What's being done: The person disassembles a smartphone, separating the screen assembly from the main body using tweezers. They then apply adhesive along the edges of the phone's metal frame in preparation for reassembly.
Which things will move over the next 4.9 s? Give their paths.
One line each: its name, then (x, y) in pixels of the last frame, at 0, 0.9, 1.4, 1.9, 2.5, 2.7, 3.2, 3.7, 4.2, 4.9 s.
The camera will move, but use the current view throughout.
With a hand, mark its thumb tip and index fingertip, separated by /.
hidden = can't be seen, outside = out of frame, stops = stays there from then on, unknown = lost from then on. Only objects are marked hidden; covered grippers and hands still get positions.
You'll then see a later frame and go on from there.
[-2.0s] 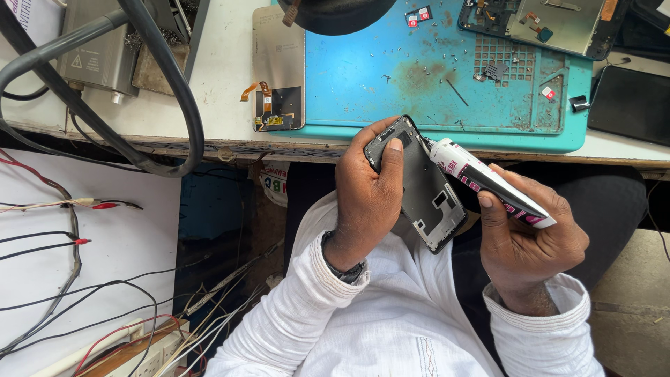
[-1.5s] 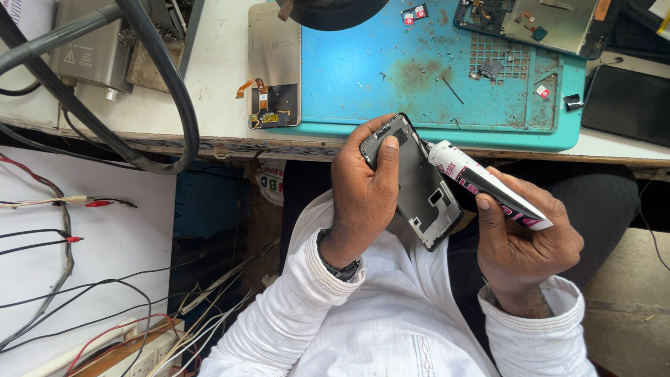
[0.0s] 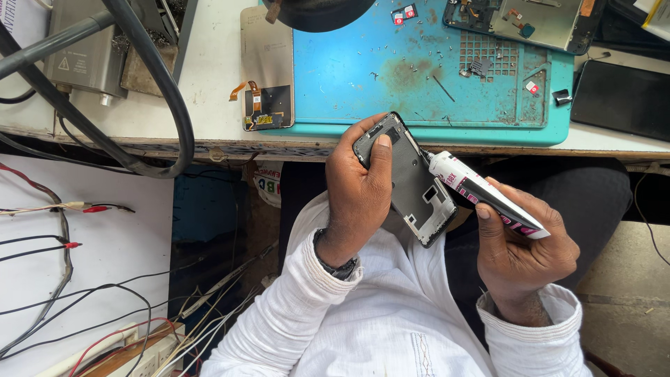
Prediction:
gray metal phone frame: (405, 179) (406, 180) (406, 179) (406, 179) (405, 180) (405, 179) (405, 178) (404, 179) (390, 143) (356, 113)
white, black and pink adhesive tube: (486, 195) (490, 204) (492, 208) (493, 211) (496, 217) (497, 218) (501, 222) (502, 222) (585, 162) (479, 134)
left hand: (386, 140)/(387, 121) (386, 139)/(388, 120) (386, 138)/(388, 119) (385, 138)/(388, 118) (384, 139)/(388, 122) (385, 139)/(388, 120) (385, 139)/(388, 121) (384, 139)/(387, 120) (352, 116)/(349, 92) (353, 115)/(331, 88)
right hand: (482, 202)/(502, 193) (486, 211)/(508, 199) (489, 215)/(510, 203) (491, 217)/(511, 207) (493, 223)/(514, 213) (493, 224)/(514, 215) (497, 229)/(518, 219) (501, 231)/(522, 220) (606, 188)/(602, 172) (482, 146)/(499, 136)

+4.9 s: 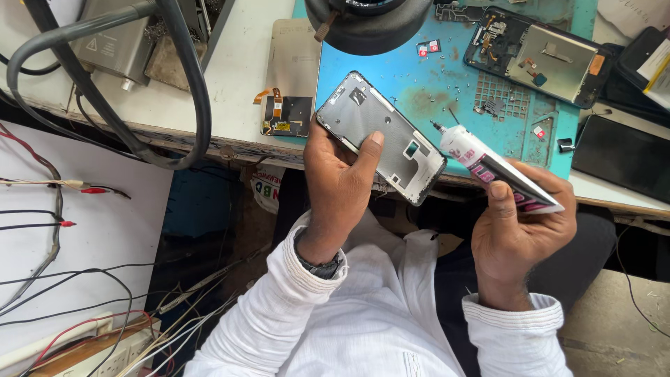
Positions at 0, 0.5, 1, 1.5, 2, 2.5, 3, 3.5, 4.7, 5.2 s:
white, black and pink adhesive tube: (496, 172) (482, 175) (477, 176) (478, 176) (479, 176) (480, 177) (474, 180) (476, 179) (482, 184) (486, 186)
left hand: (377, 139)/(359, 110) (383, 144)/(343, 100) (384, 144)/(345, 102) (385, 145)/(343, 101) (384, 145)/(342, 100) (385, 146)/(344, 100) (382, 146)/(342, 99) stops
right hand: (498, 184)/(515, 176) (479, 186)/(501, 179) (474, 186)/(493, 180) (475, 186)/(495, 178) (474, 186)/(495, 178) (476, 185)/(497, 177) (472, 188)/(494, 178) (473, 186)/(493, 178) (478, 191)/(497, 184) (483, 193)/(500, 186)

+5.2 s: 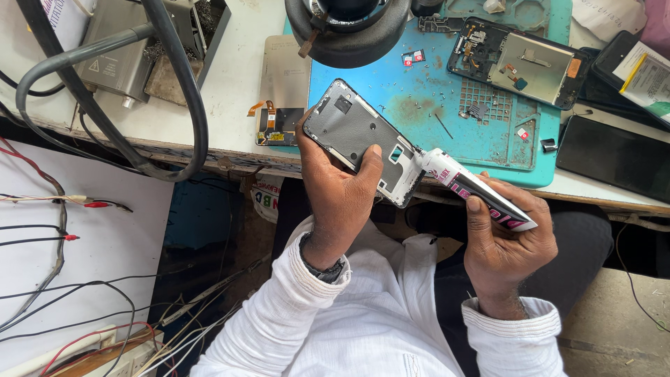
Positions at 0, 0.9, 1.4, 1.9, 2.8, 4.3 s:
gray metal phone frame: (363, 142) (365, 143) (367, 141) (368, 148) (377, 174) (372, 196)
white, black and pink adhesive tube: (476, 190) (484, 197) (489, 196) (491, 200) (540, 214) (501, 178)
left hand: (374, 151)/(329, 107) (375, 151)/(329, 105) (376, 151)/(330, 108) (380, 159)/(326, 119) (381, 183)/(324, 155) (406, 221)/(370, 165)
right hand: (473, 196)/(490, 188) (479, 202)/(497, 195) (484, 200)/(501, 194) (485, 203)/(504, 198) (542, 216)/(554, 216) (506, 180)/(522, 173)

